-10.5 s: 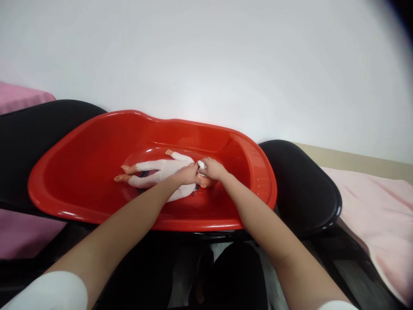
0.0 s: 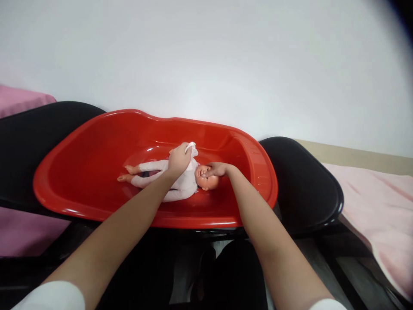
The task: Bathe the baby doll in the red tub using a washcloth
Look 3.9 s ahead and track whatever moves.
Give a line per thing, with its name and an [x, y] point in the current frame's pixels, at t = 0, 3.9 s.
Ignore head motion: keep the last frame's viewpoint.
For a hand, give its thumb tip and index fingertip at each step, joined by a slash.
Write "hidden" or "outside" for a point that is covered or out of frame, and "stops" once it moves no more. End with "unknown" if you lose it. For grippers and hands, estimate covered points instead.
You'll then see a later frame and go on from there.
white washcloth: [192, 151] [201, 176]
left hand: [188, 148]/[190, 148] [204, 188]/[203, 167]

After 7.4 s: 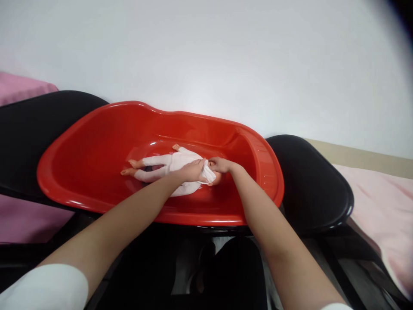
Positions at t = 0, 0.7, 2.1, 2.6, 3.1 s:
left hand: [207, 182]/[208, 164] [213, 178]/[213, 163] [207, 178]/[213, 164] [202, 174]/[204, 166] [204, 177]/[204, 167]

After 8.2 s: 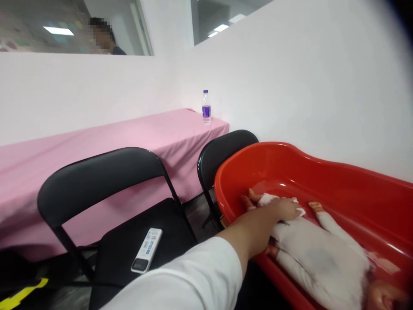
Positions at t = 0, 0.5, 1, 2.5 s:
white washcloth: [297, 210] [288, 202] [277, 194] [287, 192]
left hand: [303, 211]/[300, 209] [303, 211]/[299, 209] [276, 192]/[273, 191] [293, 195]/[287, 195]

